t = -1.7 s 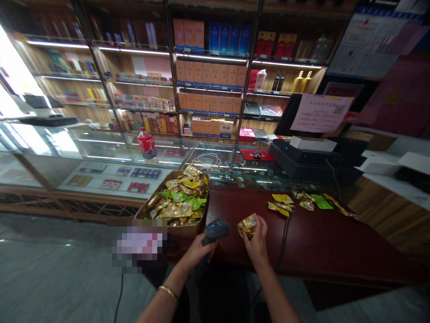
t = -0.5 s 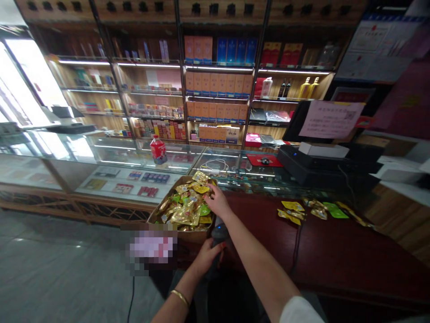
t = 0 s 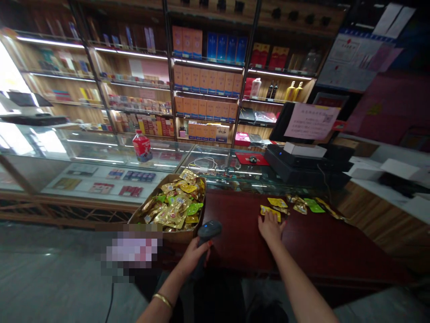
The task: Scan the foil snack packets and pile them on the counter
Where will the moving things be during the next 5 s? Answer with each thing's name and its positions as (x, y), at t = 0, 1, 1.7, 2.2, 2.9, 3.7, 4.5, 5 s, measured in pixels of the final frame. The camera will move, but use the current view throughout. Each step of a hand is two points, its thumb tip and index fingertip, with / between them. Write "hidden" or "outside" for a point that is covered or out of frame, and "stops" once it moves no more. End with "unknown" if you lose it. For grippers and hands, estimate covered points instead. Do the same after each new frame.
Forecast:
gray handheld barcode scanner: (209, 232) (214, 240) (211, 236) (210, 233) (213, 236) (214, 237) (211, 235) (209, 233)
yellow foil snack packet: (270, 213) (245, 226) (201, 187) (189, 188) stops
gold foil snack packet: (282, 210) (282, 210) (282, 210) (282, 209) (247, 222) (245, 222) hidden hidden
left hand: (212, 241)/(212, 248) (218, 251)/(213, 258) (215, 244)/(212, 251) (213, 242)/(212, 247) (216, 247)/(214, 250) (218, 248)/(213, 254) (214, 245)/(212, 249) (213, 242)/(211, 249)
right hand: (260, 214)/(262, 210) (245, 227)/(248, 217) (205, 183)/(207, 180) (261, 200)/(269, 195) (252, 227)/(250, 216) (249, 225)/(253, 218) (219, 186)/(222, 184) (261, 209)/(263, 205)

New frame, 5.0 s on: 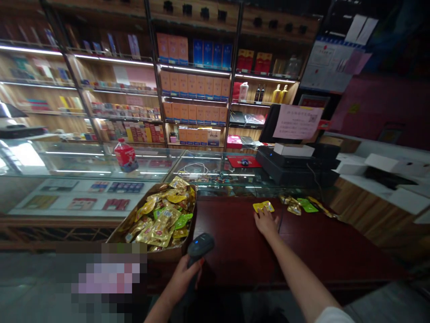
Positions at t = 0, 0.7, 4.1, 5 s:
yellow foil snack packet: (263, 206) (244, 234) (173, 201) (173, 201)
crumpled gold foil snack packet: (294, 209) (294, 209) (294, 209) (268, 262)
green foil snack packet: (307, 205) (307, 205) (284, 208) (277, 238)
yellow foil snack packet: hidden hidden (288, 200) (280, 225)
gold foil snack packet: hidden hidden (307, 211) (300, 235)
right hand: (255, 214)/(258, 210) (244, 235)/(252, 220) (280, 211)/(285, 205) (269, 244)/(272, 235)

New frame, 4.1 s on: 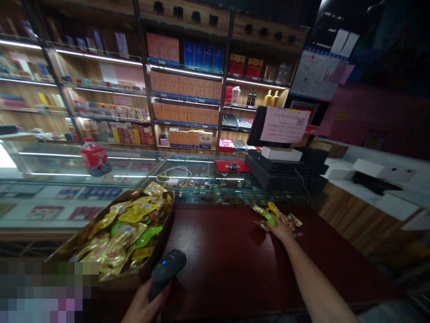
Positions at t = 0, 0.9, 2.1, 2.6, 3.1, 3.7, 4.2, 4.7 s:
gray handheld barcode scanner: (167, 269) (164, 273) (165, 283) (166, 276) (152, 295) (164, 274) stops
crumpled gold foil snack packet: (263, 225) (235, 310) (186, 280) (109, 246) (13, 305) hidden hidden hidden
green foil snack packet: (270, 218) (256, 261) (256, 261) (256, 261) (256, 261) (253, 258) (225, 254) (211, 254)
yellow foil snack packet: (274, 209) (263, 237) stops
gold foil snack packet: (294, 221) (284, 250) stops
left hand: (169, 286)/(167, 287) (168, 292)/(165, 296) (170, 305)/(166, 308) (168, 295)/(166, 298) (166, 295)/(167, 292) (167, 292)/(163, 299) (166, 293)/(164, 299) (166, 297)/(165, 299)
right hand: (267, 221)/(272, 214) (251, 263)/(256, 250) (215, 243)/(220, 234) (168, 224)/(173, 213) (117, 258)/(88, 262) (232, 261)/(234, 252) (227, 255)/(231, 236) (219, 250)/(221, 244)

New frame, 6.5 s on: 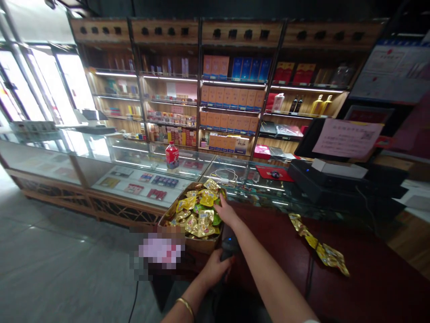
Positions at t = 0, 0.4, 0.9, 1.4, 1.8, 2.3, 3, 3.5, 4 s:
yellow foil snack packet: (311, 240) (313, 237) (286, 242) (275, 243) (267, 244) (266, 245) (221, 197) hidden hidden
gold foil snack packet: (325, 254) (325, 254) (325, 254) (325, 254) (325, 254) (325, 254) (325, 254) (293, 228) (272, 231)

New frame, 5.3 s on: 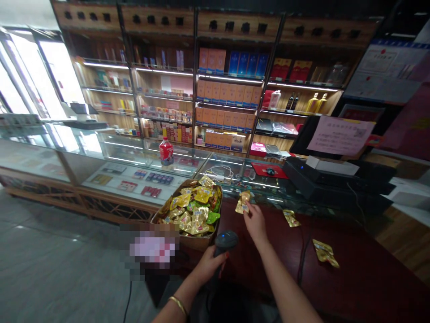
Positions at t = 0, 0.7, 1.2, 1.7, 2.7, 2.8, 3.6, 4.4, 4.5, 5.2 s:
gold foil snack packet: (291, 217) (294, 217) (263, 225) (258, 230) (206, 182) (208, 183) stops
gold foil snack packet: (325, 253) (325, 253) (325, 253) (325, 253) (325, 253) (325, 253) (324, 242) (257, 227) stops
right hand: (245, 210)/(243, 201) (274, 208)/(278, 204) (266, 228)/(272, 222) (262, 237)/(265, 230) (205, 186)/(207, 181) (203, 190)/(204, 185) (321, 240)/(328, 240) (256, 230)/(259, 226) stops

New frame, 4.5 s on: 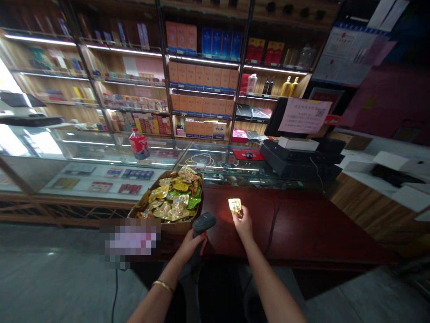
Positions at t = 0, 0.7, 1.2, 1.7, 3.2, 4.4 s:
gray handheld barcode scanner: (203, 224) (202, 223) (201, 223) (200, 224) (218, 214) (203, 230)
left hand: (207, 231)/(204, 243) (207, 232)/(205, 242) (206, 233)/(204, 243) (206, 231)/(203, 244) (224, 219)/(222, 228) (211, 245)/(207, 233)

